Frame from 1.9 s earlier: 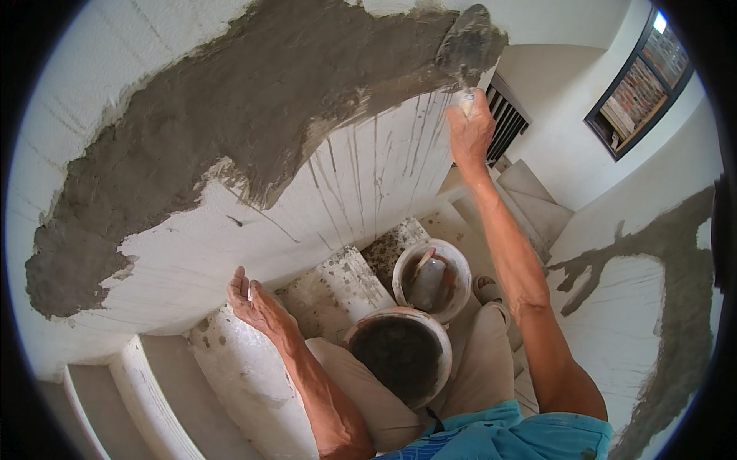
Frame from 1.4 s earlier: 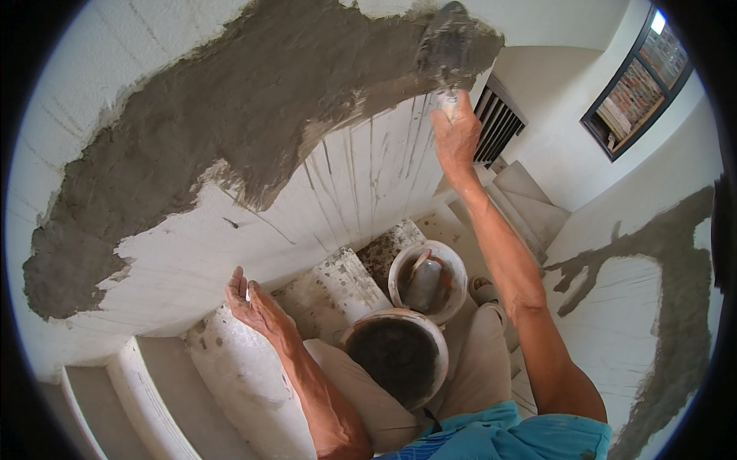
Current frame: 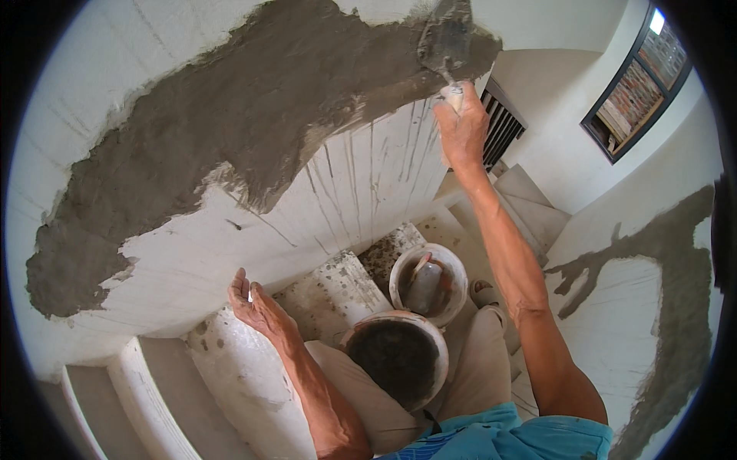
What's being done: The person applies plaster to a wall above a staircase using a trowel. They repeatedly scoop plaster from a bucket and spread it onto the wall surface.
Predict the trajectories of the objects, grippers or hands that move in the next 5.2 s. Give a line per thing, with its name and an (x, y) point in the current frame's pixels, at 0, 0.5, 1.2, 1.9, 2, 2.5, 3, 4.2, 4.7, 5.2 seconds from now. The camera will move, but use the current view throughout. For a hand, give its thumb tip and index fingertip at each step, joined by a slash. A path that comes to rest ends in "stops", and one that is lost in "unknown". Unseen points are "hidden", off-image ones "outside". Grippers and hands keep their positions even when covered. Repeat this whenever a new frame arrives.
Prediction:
metal trowel with wooden handle: (446, 48) (425, 51) (469, 64) (420, 66) (408, 70) (434, 80) (434, 100) (420, 95) (416, 96) (402, 108)
right hand: (441, 104)/(449, 94) (421, 109)/(432, 100) (458, 117)/(463, 114) (422, 125)/(432, 114) (415, 135)/(424, 123) (439, 139)/(448, 130) (443, 152)/(451, 147) (425, 151)/(432, 144) (426, 150)/(432, 143) (427, 161)/(426, 148)

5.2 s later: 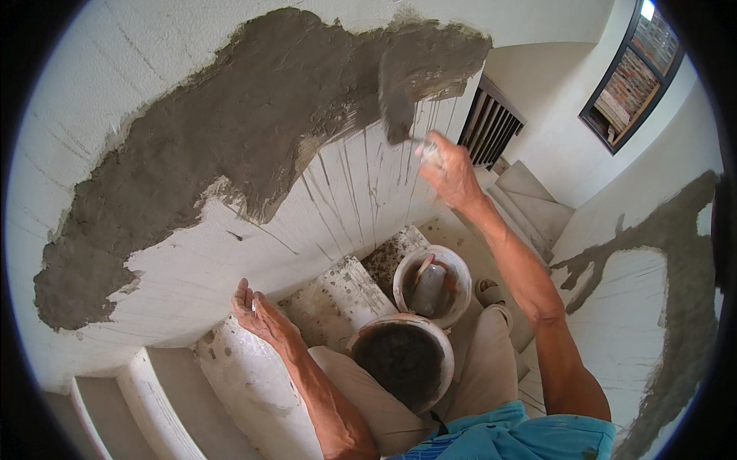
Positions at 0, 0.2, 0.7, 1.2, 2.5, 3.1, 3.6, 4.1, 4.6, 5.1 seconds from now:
metal trowel with wooden handle: (397, 115) (414, 84) (416, 82) (431, 102) (437, 82) (432, 87) (437, 84) (400, 146) (450, 111) (430, 124)
left hand: (254, 296)/(244, 283) (256, 294)/(245, 280) (258, 293)/(246, 279) (256, 294)/(246, 280) (256, 295)/(245, 281) (257, 295)/(247, 280) (256, 295)/(246, 280) (252, 294)/(243, 281) (249, 340)/(234, 327) (295, 405)/(260, 393)
right hand: (424, 167)/(423, 154) (434, 138)/(434, 129) (439, 137)/(437, 128) (440, 158)/(440, 150) (432, 139)/(435, 134) (429, 146)/(431, 139) (432, 140)/(434, 134) (417, 199)/(416, 190) (440, 158)/(440, 155) (440, 170)/(440, 165)

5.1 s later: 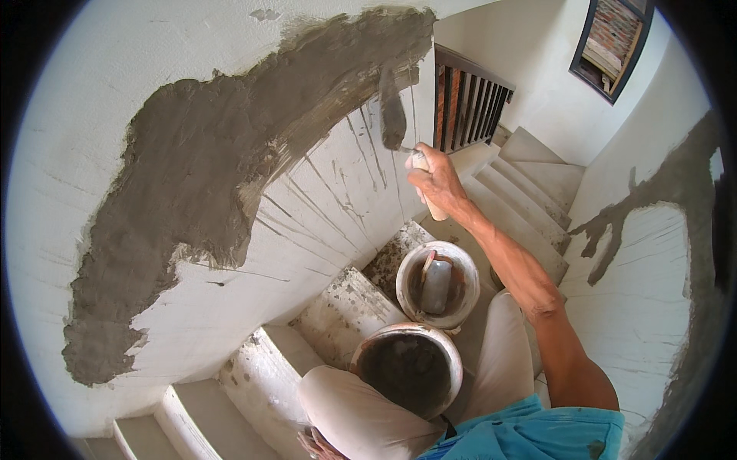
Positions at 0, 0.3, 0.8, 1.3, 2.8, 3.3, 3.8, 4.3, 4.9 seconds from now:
metal trowel with wooden handle: (394, 122) (390, 114) (397, 162) (378, 255) (327, 145) (321, 153) (325, 147) (330, 141) (352, 170)
left hand: (316, 418)/(282, 410) (318, 419)/(286, 413) (351, 441)/(318, 440) (351, 444)/(321, 439) (345, 438)/(318, 434) stops
right hand: (414, 169)/(414, 164) (407, 166)/(408, 158) (403, 216)/(401, 208) (415, 286)/(411, 278) (379, 184)/(378, 167) (378, 187)/(376, 169) (379, 176)/(375, 157) (386, 167)/(382, 151) (403, 183)/(399, 167)

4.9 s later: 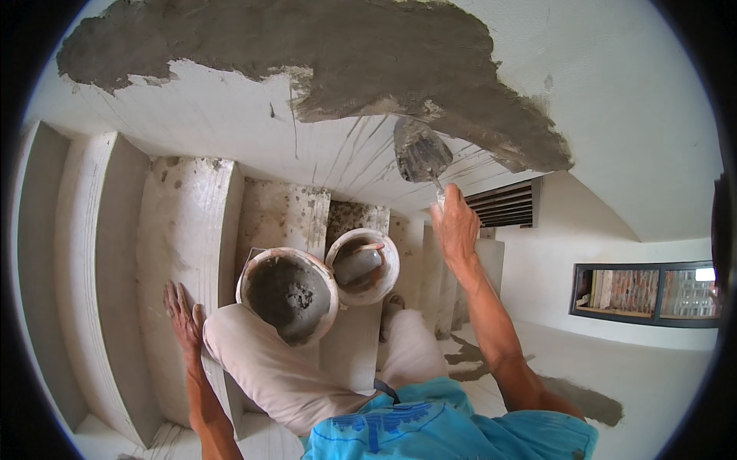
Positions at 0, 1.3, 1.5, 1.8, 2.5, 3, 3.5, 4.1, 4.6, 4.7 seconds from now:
metal trowel with wooden handle: (424, 158) (417, 160) (446, 127) (408, 133) (427, 120) (438, 118) (435, 119) (393, 98) (381, 100) (342, 113)
right hand: (437, 200)/(449, 192) (429, 201)/(441, 194) (430, 180)/(446, 174) (412, 182)/(426, 172) (398, 170)/(410, 168) (395, 168)/(407, 165) (400, 170)/(407, 169) (367, 157)/(376, 159) (356, 161)/(364, 160) (337, 171)/(347, 168)

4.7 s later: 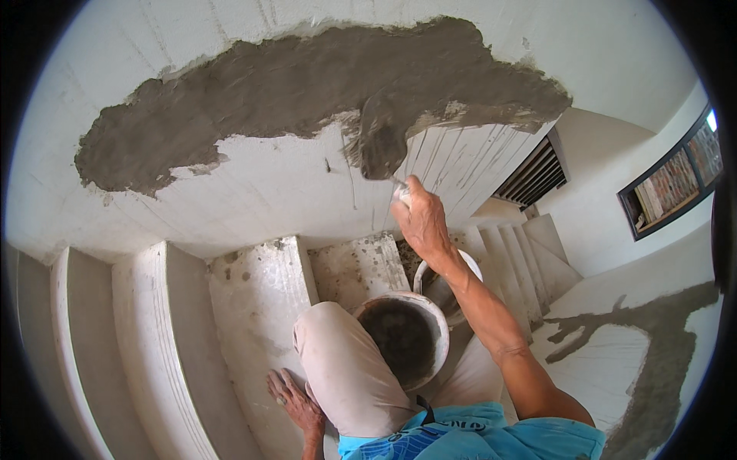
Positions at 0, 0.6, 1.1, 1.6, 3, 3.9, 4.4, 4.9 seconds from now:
metal trowel with wooden handle: (382, 148) (377, 163) (375, 196) (426, 287) (392, 345) (459, 251) (500, 172) (500, 144)
right hand: (402, 198)/(408, 192) (392, 210)/(398, 203) (402, 238)/(409, 226) (461, 314)/(455, 311) (429, 359)/(415, 355) (460, 302)/(448, 295) (485, 218)/(477, 206) (487, 189)/(483, 177)

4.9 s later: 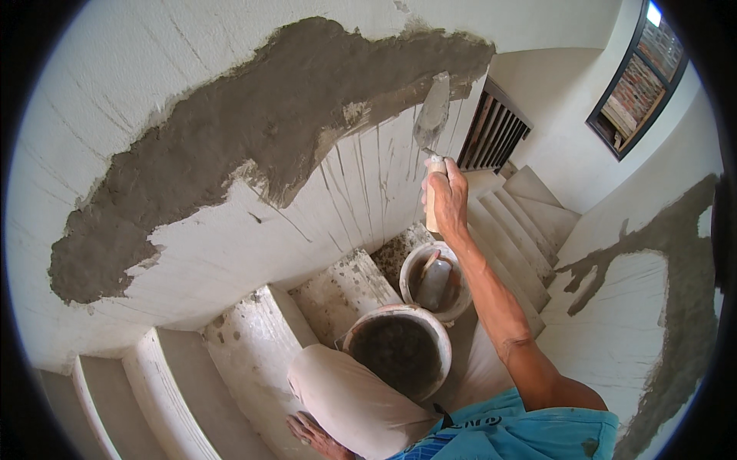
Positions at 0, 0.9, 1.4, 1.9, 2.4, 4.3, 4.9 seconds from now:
metal trowel with wooden handle: (431, 124) (407, 124) (422, 132) (422, 135) (414, 135) (393, 127) (401, 128)
right hand: (432, 177)/(426, 165) (398, 177)/(413, 169) (421, 177)/(426, 172) (427, 179)/(429, 175) (434, 177)/(439, 166) (398, 178)/(408, 168) (402, 181)/(412, 170)

